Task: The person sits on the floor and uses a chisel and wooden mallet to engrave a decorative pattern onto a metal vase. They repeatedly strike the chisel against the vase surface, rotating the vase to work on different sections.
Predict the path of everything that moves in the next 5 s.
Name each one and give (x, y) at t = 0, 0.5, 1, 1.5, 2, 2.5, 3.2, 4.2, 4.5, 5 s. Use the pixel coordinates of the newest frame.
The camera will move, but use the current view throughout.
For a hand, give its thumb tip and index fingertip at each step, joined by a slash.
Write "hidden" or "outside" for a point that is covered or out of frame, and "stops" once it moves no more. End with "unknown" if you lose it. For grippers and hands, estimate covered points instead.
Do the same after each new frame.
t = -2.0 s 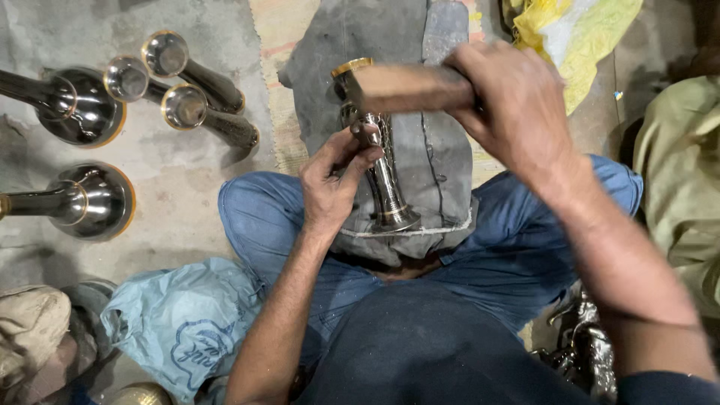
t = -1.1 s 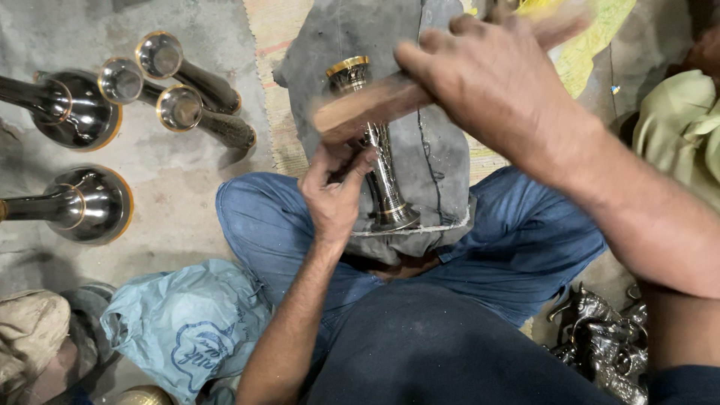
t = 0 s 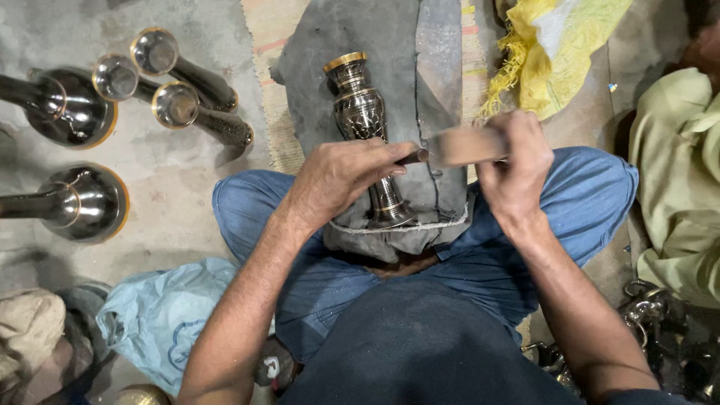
wooden mallet stick: (478, 145) (455, 92) (431, 63) (427, 67) (463, 126) (480, 167) (476, 155) (417, 68) (423, 69) (417, 73)
small metal chisel: (403, 160) (348, 134) (357, 137) (377, 139) (400, 141) (414, 168) (400, 156) (357, 136) (345, 143) (345, 138)
left hand: (399, 177)/(411, 152) (361, 150)/(352, 129) (369, 155)/(365, 142) (363, 147)/(347, 134) (402, 159)/(412, 129) (405, 180)/(424, 162) (395, 167)/(411, 145) (366, 154)/(358, 134) (357, 153)/(341, 136) (368, 145)/(349, 149)
right hand: (489, 144)/(495, 125) (457, 110)/(449, 74) (414, 62)/(407, 48) (421, 73)/(414, 56) (458, 138)/(472, 117) (472, 135)/(489, 140) (468, 140)/(479, 135) (423, 96)/(428, 53) (406, 60)/(391, 46) (407, 81)/(397, 51)

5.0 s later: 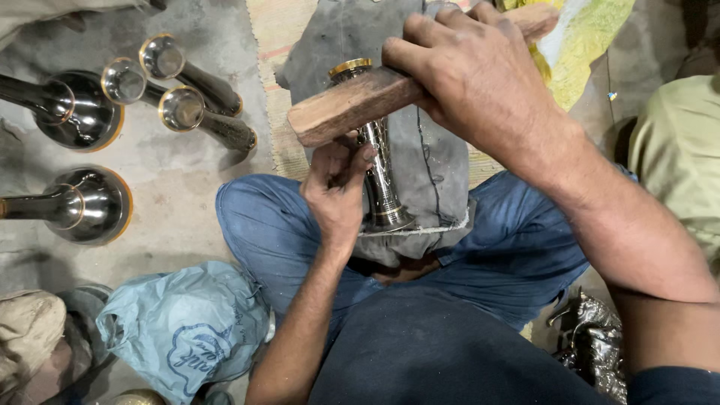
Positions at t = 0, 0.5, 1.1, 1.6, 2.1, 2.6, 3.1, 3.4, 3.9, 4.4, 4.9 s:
wooden mallet stick: (419, 79) (422, 78) (365, 84) (391, 76) (434, 78) (446, 92) (485, 130) (487, 135) (502, 161) (479, 124) (433, 80)
small metal chisel: (348, 143) (349, 144) (336, 148) (349, 140) (360, 141) (372, 142) (401, 154) (391, 148) (402, 171) (379, 155) (369, 138)
left hand: (370, 150)/(351, 153) (370, 152)/(348, 153) (345, 149)/(335, 136) (363, 150)/(347, 131) (368, 154)/(349, 149) (383, 157)/(380, 140) (397, 171)/(406, 145) (392, 164)/(401, 137) (394, 179)/(411, 160) (384, 168)/(385, 148) (373, 158)/(370, 138)
right hand: (409, 87)/(400, 57) (405, 92)/(401, 58) (341, 120)/(359, 45) (383, 106)/(389, 48) (406, 81)/(404, 64) (442, 109)/(450, 71) (487, 146)/(496, 125) (489, 138)/(504, 124) (482, 141)/(503, 133) (481, 125)/(482, 107) (441, 106)/(452, 67)

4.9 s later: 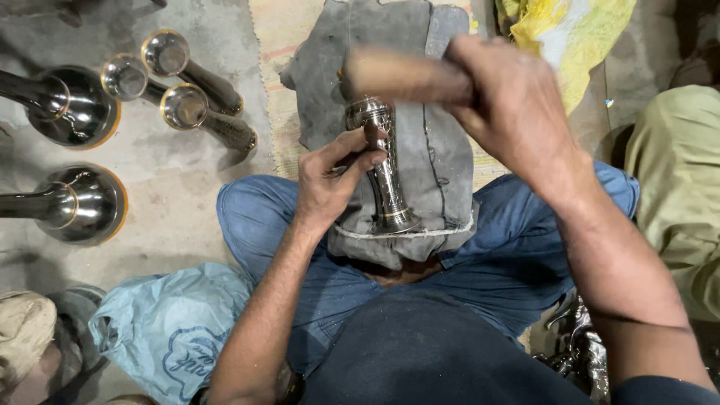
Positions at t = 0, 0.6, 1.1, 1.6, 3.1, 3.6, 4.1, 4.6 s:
wooden mallet stick: (441, 82) (379, 90) (385, 89) (438, 81) (465, 106) (473, 147) (514, 140) (506, 131)
small metal chisel: (374, 139) (297, 170) (365, 133) (357, 139) (402, 135) (416, 149) (409, 150) (407, 150)
left hand: (378, 160)/(374, 140) (304, 170)/(296, 159) (379, 149)/(363, 123) (374, 150)/(352, 142) (405, 153)/(408, 126) (410, 166)/(424, 137) (400, 166)/(419, 136) (400, 166)/(413, 137)
right hand: (447, 109)/(461, 70) (350, 127)/(365, 59) (365, 113)/(387, 65) (437, 96)/(429, 53) (473, 137)/(490, 114) (479, 154)/(494, 142) (489, 143)/(509, 131) (494, 156)/(504, 127)

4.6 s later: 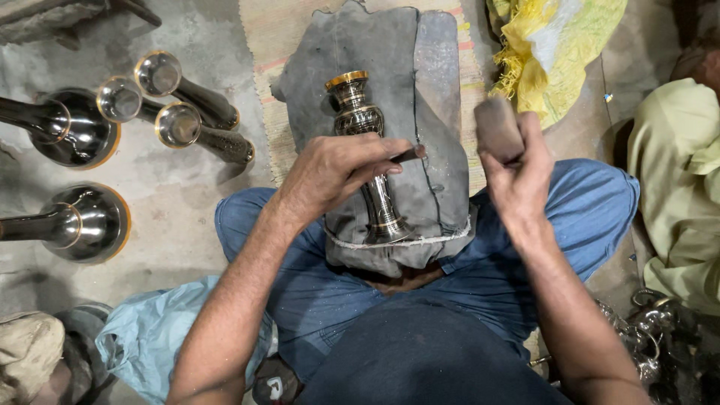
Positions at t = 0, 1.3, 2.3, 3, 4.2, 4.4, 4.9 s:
wooden mallet stick: (501, 133) (367, 108) (408, 70) (410, 64) (505, 145) (481, 166) (465, 111)
small metal chisel: (401, 158) (296, 191) (342, 130) (346, 132) (408, 143) (410, 155) (345, 130)
left hand: (394, 173)/(406, 144) (301, 188)/(293, 177) (355, 138)/(336, 119) (363, 140)/(344, 127) (404, 159)/(417, 130) (403, 166)/(423, 149) (362, 142)/(345, 117)
right hand: (490, 158)/(499, 128) (345, 139)/(361, 66) (412, 99)/(418, 50) (422, 74)/(421, 40) (481, 135)/(499, 128) (473, 144)/(497, 136) (466, 122)/(468, 90)

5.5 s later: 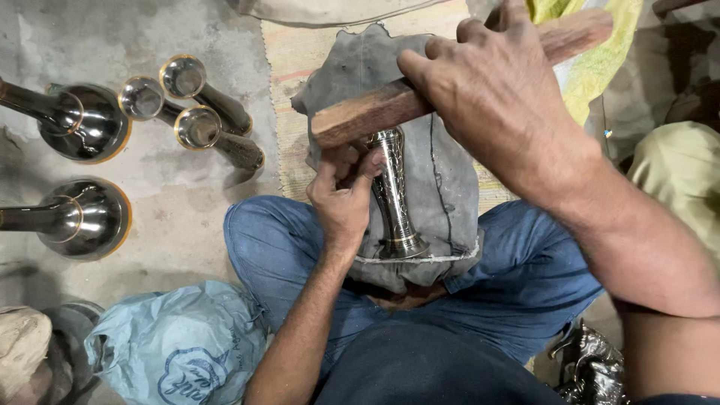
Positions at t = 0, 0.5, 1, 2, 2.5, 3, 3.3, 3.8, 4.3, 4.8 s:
wooden mallet stick: (456, 81) (401, 103) (401, 112) (406, 116) (402, 118) (443, 120) (463, 75) (480, 116) (487, 158) (440, 273)
small metal chisel: (360, 147) (341, 199) (341, 196) (341, 197) (368, 123) (376, 131) (375, 126) (402, 132) (414, 150) (335, 217)
left hand: (379, 160)/(357, 155) (351, 197)/(339, 185) (351, 196)/(339, 185) (349, 198)/(339, 186) (379, 141)/(361, 109) (383, 150)/(375, 123) (381, 147)/(369, 119) (405, 151)/(402, 118) (414, 168)/(426, 140) (342, 219)/(333, 201)
right hand: (429, 73)/(424, 68) (375, 140)/(391, 88) (377, 150)/(389, 90) (375, 147)/(386, 96) (393, 126)/(401, 100) (444, 149)/(448, 104) (459, 105)/(475, 70) (483, 131)/(503, 103) (482, 171)/(501, 157) (442, 268)/(436, 244)

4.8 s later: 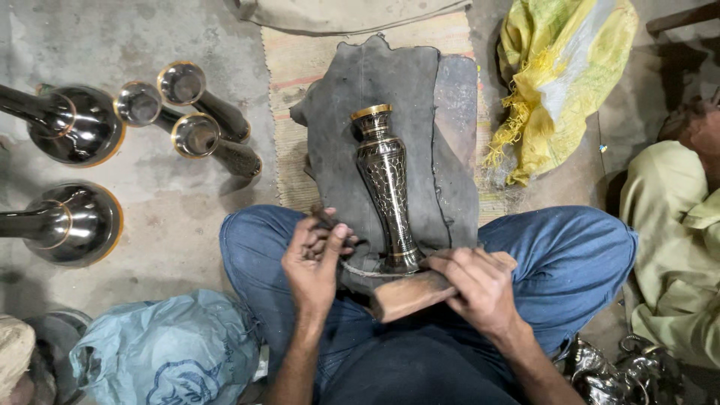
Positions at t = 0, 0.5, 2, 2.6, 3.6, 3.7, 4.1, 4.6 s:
wooden mallet stick: (439, 286) (431, 267) (430, 268) (432, 293) (489, 137) (513, 154) (490, 180) (469, 157)
small metal chisel: (333, 227) (346, 211) (340, 213) (350, 160) (427, 148) (429, 158) (428, 171) (424, 157)
left hand: (341, 229)/(332, 211) (358, 216)/(347, 195) (350, 220)/(342, 200) (360, 167)/(345, 141) (420, 168)/(433, 140) (418, 173)/(437, 150) (412, 181)/(427, 163) (416, 174)/(431, 149)
right hand: (440, 280)/(434, 257) (437, 275)/(430, 247) (432, 279)/(431, 249) (423, 296)/(406, 277) (460, 149)/(486, 125) (475, 148)/(490, 150) (471, 178)/(490, 163) (472, 173)/(486, 164)

